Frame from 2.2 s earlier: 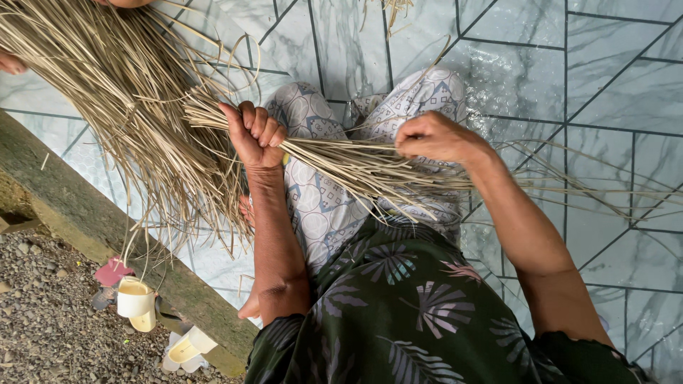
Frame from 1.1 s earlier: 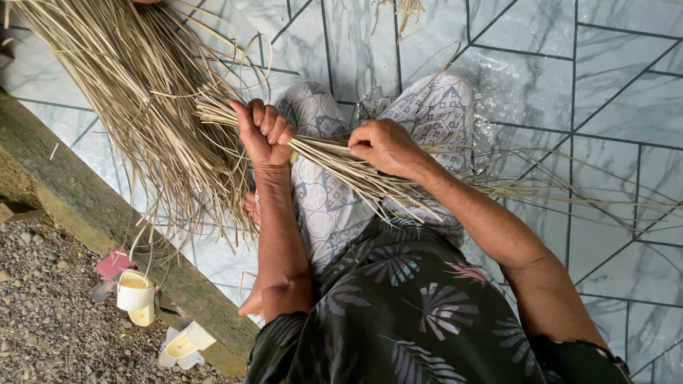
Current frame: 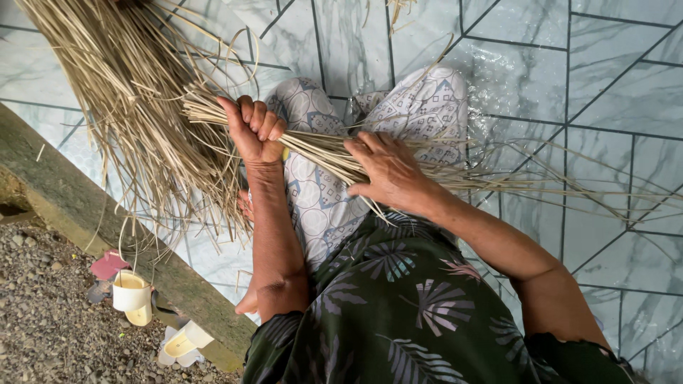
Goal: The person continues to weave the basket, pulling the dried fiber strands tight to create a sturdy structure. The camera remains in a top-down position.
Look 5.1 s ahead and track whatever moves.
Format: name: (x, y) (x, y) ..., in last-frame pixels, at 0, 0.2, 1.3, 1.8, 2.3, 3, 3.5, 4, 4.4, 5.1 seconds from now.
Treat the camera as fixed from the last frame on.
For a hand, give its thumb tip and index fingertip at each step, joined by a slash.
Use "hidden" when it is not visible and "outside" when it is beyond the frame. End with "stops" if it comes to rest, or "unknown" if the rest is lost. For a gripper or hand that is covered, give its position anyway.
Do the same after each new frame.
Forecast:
small bundle of dried fiber strands: (333, 155) (338, 152) (337, 127) (342, 118) (336, 148) (345, 136) (389, 147) (384, 155) (378, 142) (358, 145)
left hand: (219, 100)/(245, 120) (221, 98)/(246, 119) (229, 85)/(249, 108) (230, 85)/(249, 103) (235, 91)/(251, 119) (339, 156)/(343, 102) (327, 111)/(326, 110) (284, 103)/(302, 133) (242, 97)/(271, 126) (234, 101)/(260, 126)
right hand: (351, 190)/(347, 142) (379, 144)/(378, 142) (365, 148)/(363, 139) (481, 120)/(476, 117) (361, 150)/(349, 129) (335, 156)/(340, 148) (350, 139)/(355, 137) (341, 143)/(343, 143) (437, 149)/(435, 142) (500, 112)/(494, 91)

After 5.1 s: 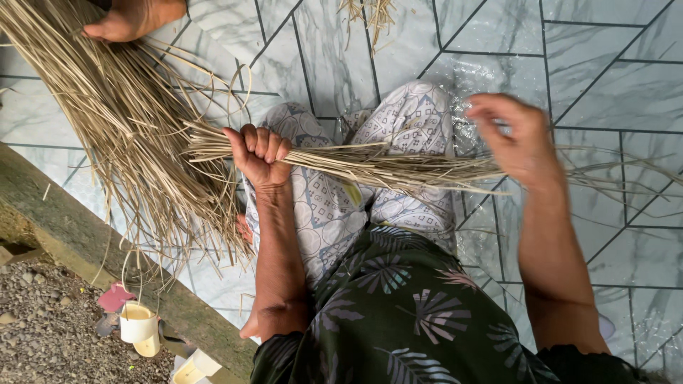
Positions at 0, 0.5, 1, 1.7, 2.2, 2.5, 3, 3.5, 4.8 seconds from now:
right hand: (478, 123)/(470, 104) (353, 146)/(343, 140) (304, 145)/(306, 148) (425, 94)/(426, 96) (380, 144)/(372, 140) (370, 150)/(360, 147) (372, 143)/(358, 133) (349, 145)/(348, 148) (375, 166)/(375, 164)

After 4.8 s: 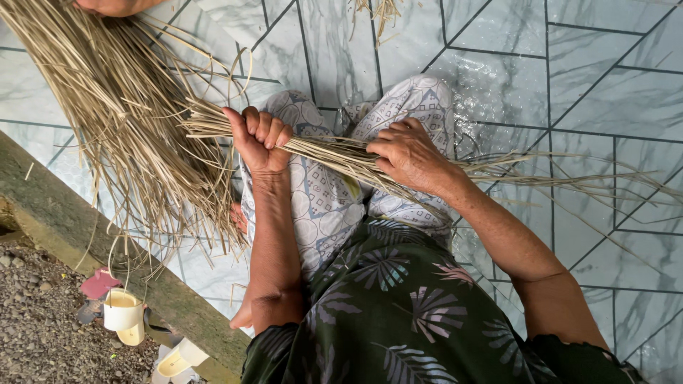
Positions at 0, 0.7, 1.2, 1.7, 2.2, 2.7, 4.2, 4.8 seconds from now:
small bundle of dried fiber strands: (341, 156) (341, 157) (342, 155) (342, 154) (342, 155) (340, 156) (360, 160) (356, 159)
right hand: (377, 159)/(377, 158) (395, 144)/(397, 143) (447, 123)/(437, 119) (391, 156)/(390, 147) (375, 152)/(373, 148) (364, 139)/(363, 139) (475, 172)/(466, 160) (470, 207)/(456, 190)

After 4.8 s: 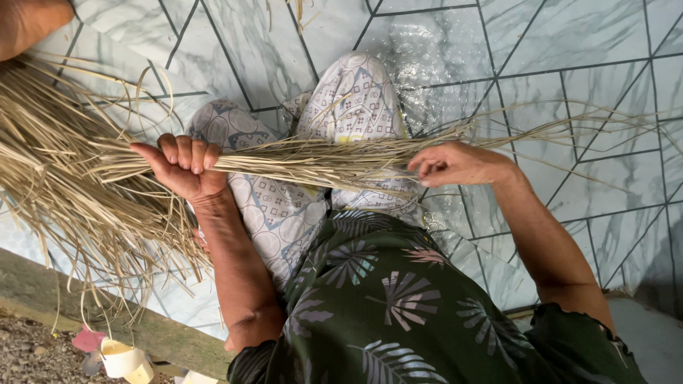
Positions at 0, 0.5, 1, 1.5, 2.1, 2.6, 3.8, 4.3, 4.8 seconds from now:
small bundle of dried fiber strands: (299, 161) (295, 159) (296, 160) (299, 161) (295, 159) (296, 159) (284, 152) stops
right hand: (423, 184)/(407, 168) (385, 174)/(380, 171) (440, 138)/(440, 138) (522, 114)/(520, 118) (403, 157)/(397, 154) (391, 161)/(388, 161) (348, 154)/(346, 162) (348, 153)/(348, 161) (424, 126)/(422, 128)

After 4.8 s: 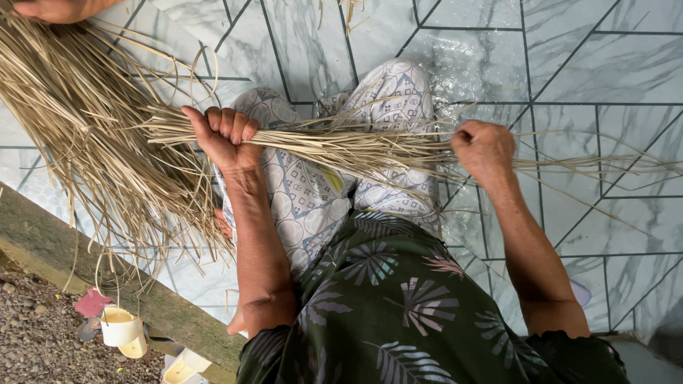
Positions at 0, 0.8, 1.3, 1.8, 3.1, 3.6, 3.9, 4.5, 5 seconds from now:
small bundle of dried fiber strands: (322, 147) (316, 138) (314, 138) (313, 133) (319, 126) (312, 126) (313, 124) (313, 127) (318, 133)
left hand: (184, 111)/(213, 132) (184, 102)/(213, 124) (184, 101)/(214, 123) (184, 99)/(213, 122) (189, 87)/(216, 110) stops
right hand: (458, 137)/(456, 140) (360, 158)/(346, 147) (356, 168)/(346, 164) (328, 160)/(329, 161) (385, 140)/(377, 131) (335, 144)/(336, 145) (317, 143)/(316, 157) (310, 136)/(308, 141) (392, 168)/(385, 175)

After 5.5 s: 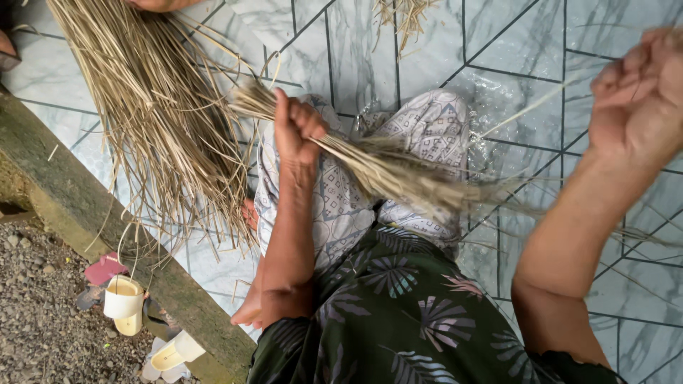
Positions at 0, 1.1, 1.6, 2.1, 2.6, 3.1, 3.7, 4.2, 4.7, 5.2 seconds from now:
left hand: (278, 92)/(292, 122) (308, 102)/(317, 104) (291, 97)/(305, 107) (284, 106)/(294, 119) (269, 103)/(295, 126) (268, 104)/(295, 125) (264, 104)/(290, 124) (265, 103)/(291, 123) stops
right hand: (636, 52)/(636, 60) (396, 197)/(393, 198) (405, 189)/(401, 190) (425, 148)/(418, 139) (379, 155)/(379, 155) (413, 150)/(410, 153) (420, 180)/(415, 168) (403, 168)/(399, 176) (373, 166)/(373, 171) (444, 163)/(443, 162)

